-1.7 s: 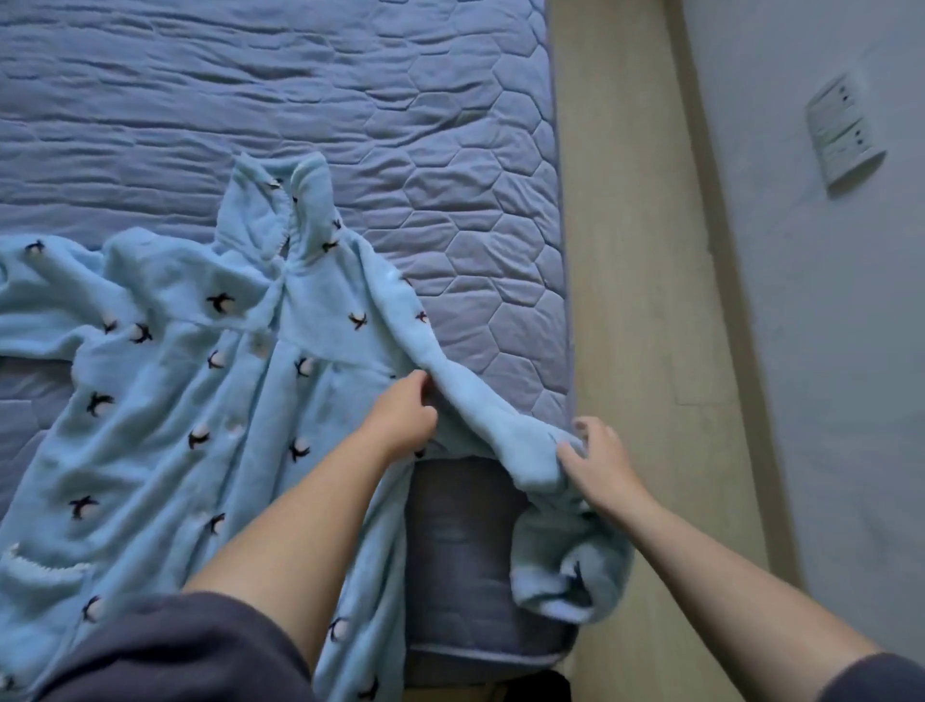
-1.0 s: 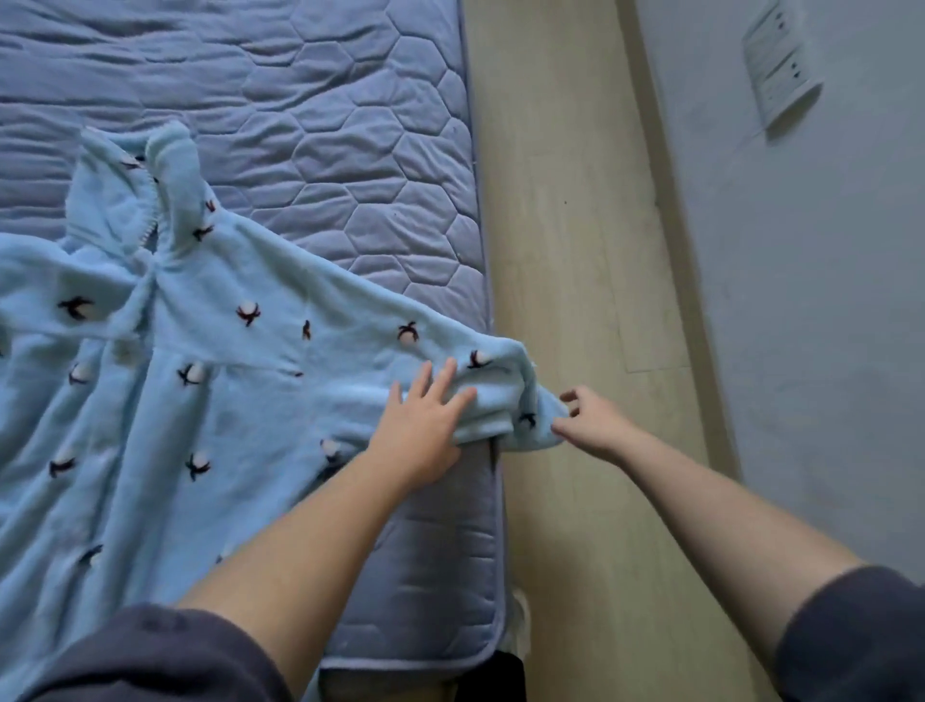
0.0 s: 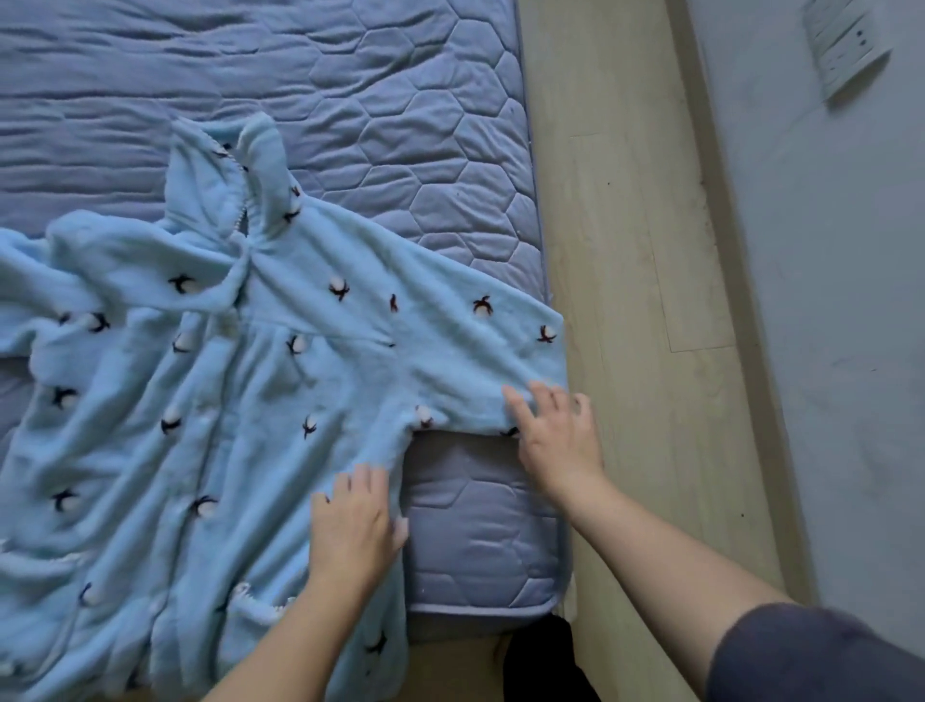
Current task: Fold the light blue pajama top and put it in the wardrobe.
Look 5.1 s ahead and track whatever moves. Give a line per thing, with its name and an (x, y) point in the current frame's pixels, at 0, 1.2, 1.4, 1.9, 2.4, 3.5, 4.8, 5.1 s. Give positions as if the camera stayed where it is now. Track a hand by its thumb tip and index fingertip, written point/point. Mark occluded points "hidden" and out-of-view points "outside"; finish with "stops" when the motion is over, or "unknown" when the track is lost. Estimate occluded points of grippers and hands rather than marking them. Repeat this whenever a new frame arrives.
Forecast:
light blue fleece pajama top: (217, 427) (215, 432) (213, 436) (239, 420) (208, 420) outside (374, 336) (383, 326)
left hand: (399, 546)/(373, 508) (251, 590)/(259, 580) (247, 523)/(256, 516) (370, 335)/(384, 289) outside outside (488, 229)/(477, 237) (487, 248)/(479, 236)
right hand: (532, 444)/(515, 398) (443, 577)/(428, 585) (455, 480)/(459, 462) (535, 388)/(551, 396) (289, 355)/(333, 324) outside/(3, 347) (576, 312)/(596, 314) (691, 363)/(707, 357)

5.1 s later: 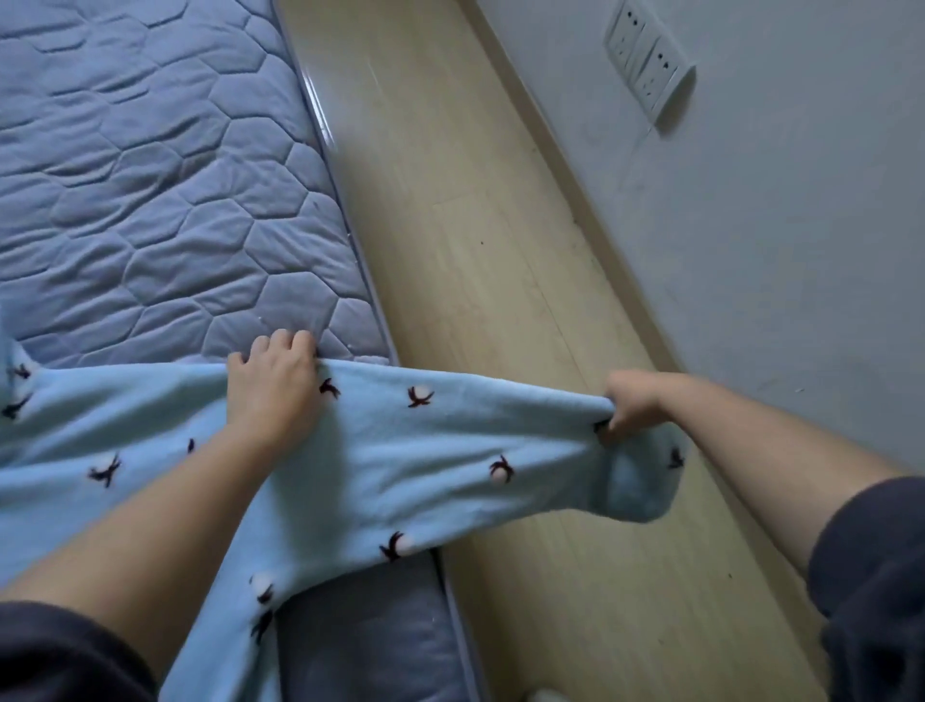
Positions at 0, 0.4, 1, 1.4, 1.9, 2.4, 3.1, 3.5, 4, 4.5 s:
light blue fleece pajama top: (159, 536) (154, 564) outside hidden outside outside outside outside outside outside
left hand: (314, 373)/(300, 361) (424, 459)/(402, 407) (316, 529)/(355, 540) outside outside outside (204, 452)/(190, 461) (210, 425)/(220, 393) outside/(41, 681) outside
right hand: (601, 443)/(618, 430) (690, 411)/(684, 409) (541, 415)/(514, 416) unknown

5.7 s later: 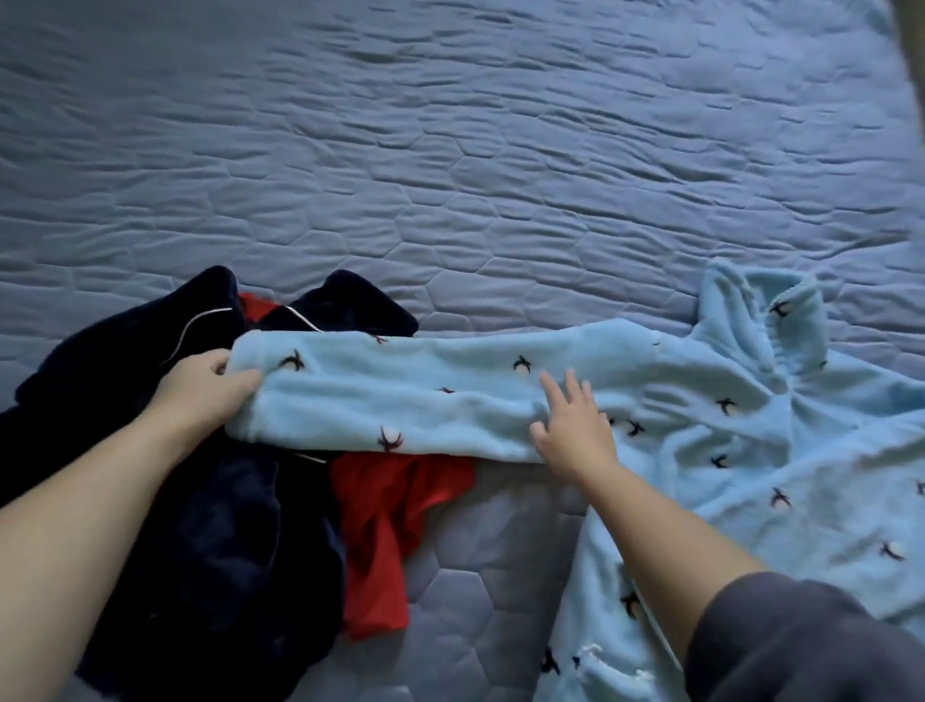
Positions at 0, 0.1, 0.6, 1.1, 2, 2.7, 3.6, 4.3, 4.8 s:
light blue fleece pajama top: (759, 521) (759, 516) (729, 498) (772, 527) (810, 582) (751, 512) (738, 497) (766, 520) (758, 543)
left hand: (265, 376)/(255, 391) (287, 362)/(279, 373) (262, 362)/(234, 393) (285, 357)/(274, 351) (808, 564)/(794, 556) (659, 410)/(671, 417) (710, 326)/(693, 332) (785, 437)/(784, 388) (687, 654)/(665, 589)
right hand: (539, 422)/(545, 369) (533, 417)/(534, 368) (510, 390)/(540, 343) (525, 401)/(540, 369) (924, 577)/(907, 572) (700, 349)/(663, 335) (810, 356)/(816, 358) (827, 429)/(833, 387) (912, 648)/(919, 596)

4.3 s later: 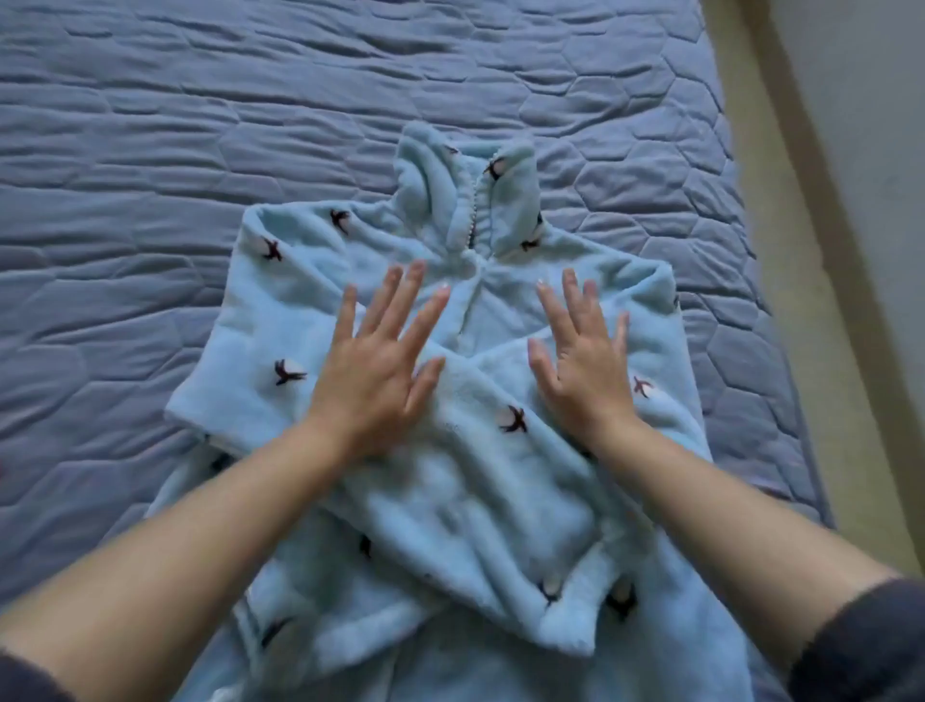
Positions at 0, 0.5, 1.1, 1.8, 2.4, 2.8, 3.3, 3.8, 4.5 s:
light blue fleece pajama top: (455, 470) (435, 503) (432, 584) (442, 610) (452, 617) (454, 579) (447, 580) (446, 612) outside
left hand: (439, 354)/(442, 288) (312, 676)/(295, 588) outside outside outside outside outside outside unknown
right hand: (528, 340)/(536, 284) (627, 610)/(641, 538) outside outside outside outside outside outside unknown

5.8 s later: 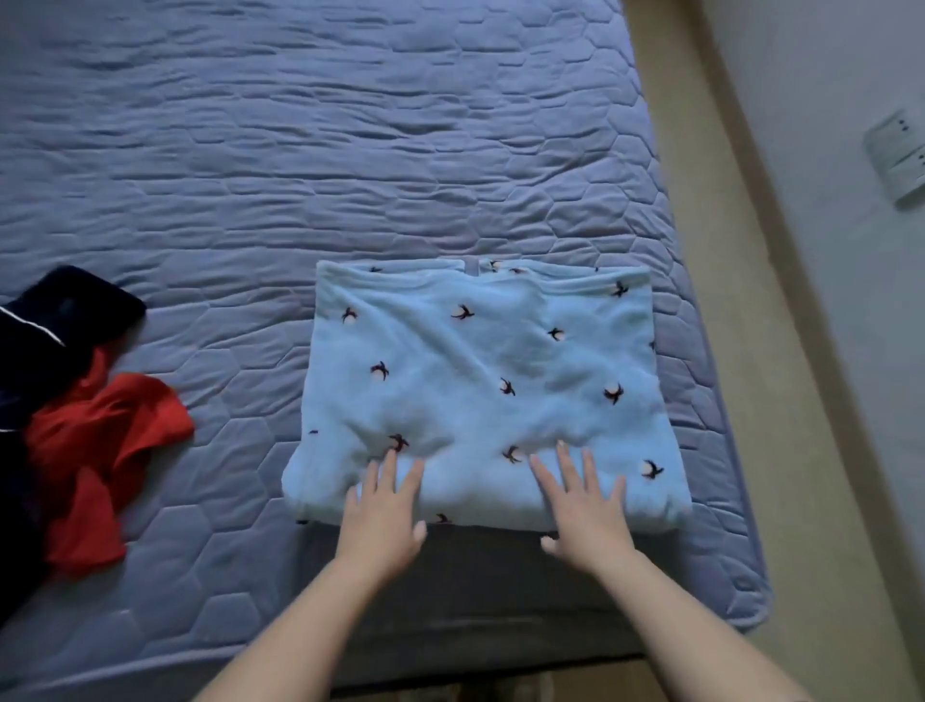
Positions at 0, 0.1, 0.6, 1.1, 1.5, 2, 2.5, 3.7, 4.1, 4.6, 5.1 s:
light blue fleece pajama top: (484, 394) (485, 393) (507, 478) (484, 498) (480, 510) (453, 443) (471, 143) (474, 463) (484, 472) (493, 423) (485, 422)
left hand: (419, 513)/(416, 453) (416, 507)/(414, 453) (425, 522)/(423, 537) (364, 528)/(365, 546) (416, 576)/(416, 562) (234, 383)/(302, 404) (291, 210)/(295, 248) (349, 467)/(369, 449) (363, 466)/(381, 458) (406, 373)/(398, 327) (440, 396)/(440, 358)
right hand: (542, 532)/(538, 452) (559, 514)/(532, 448) (533, 655)/(519, 590) (549, 396)/(574, 358) (524, 452)/(523, 446) (559, 324)/(543, 330) (602, 282)/(592, 251) (522, 420)/(508, 407) (532, 474)/(517, 478) (504, 427)/(498, 375) (486, 425)/(484, 388)

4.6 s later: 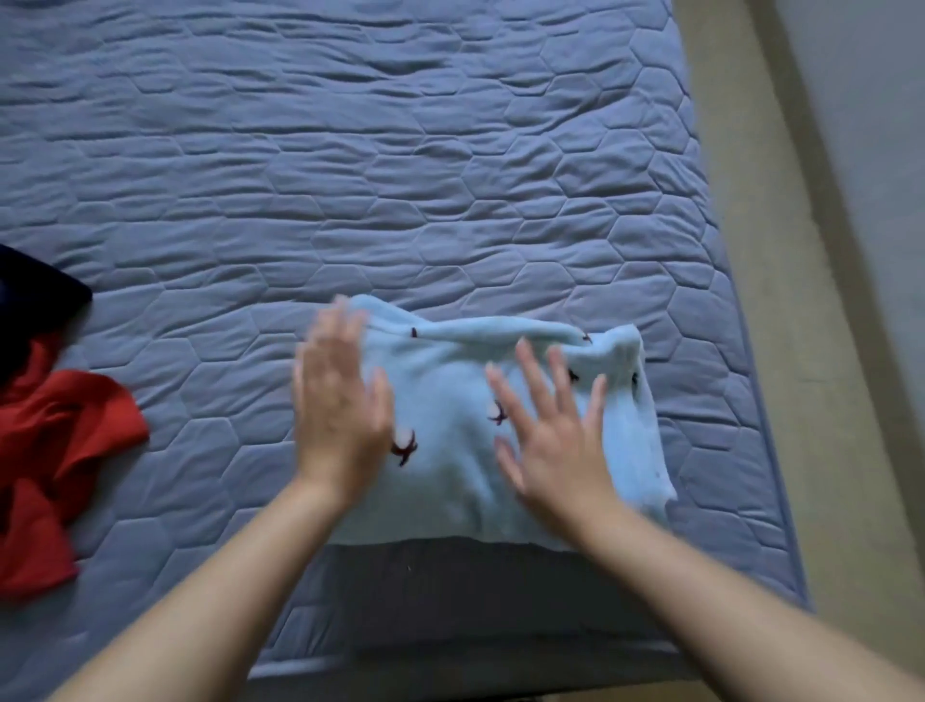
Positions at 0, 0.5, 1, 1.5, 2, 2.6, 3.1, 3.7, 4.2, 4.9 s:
light blue fleece pajama top: (484, 431) (481, 419) (474, 432) (469, 579) hidden hidden hidden hidden hidden hidden
left hand: (376, 372)/(366, 315) (428, 390)/(429, 345) (376, 409)/(365, 423) (194, 578)/(211, 561) unknown
right hand: (498, 435)/(491, 370) (482, 422)/(481, 378) (588, 431)/(637, 434) (725, 571)/(695, 534) unknown

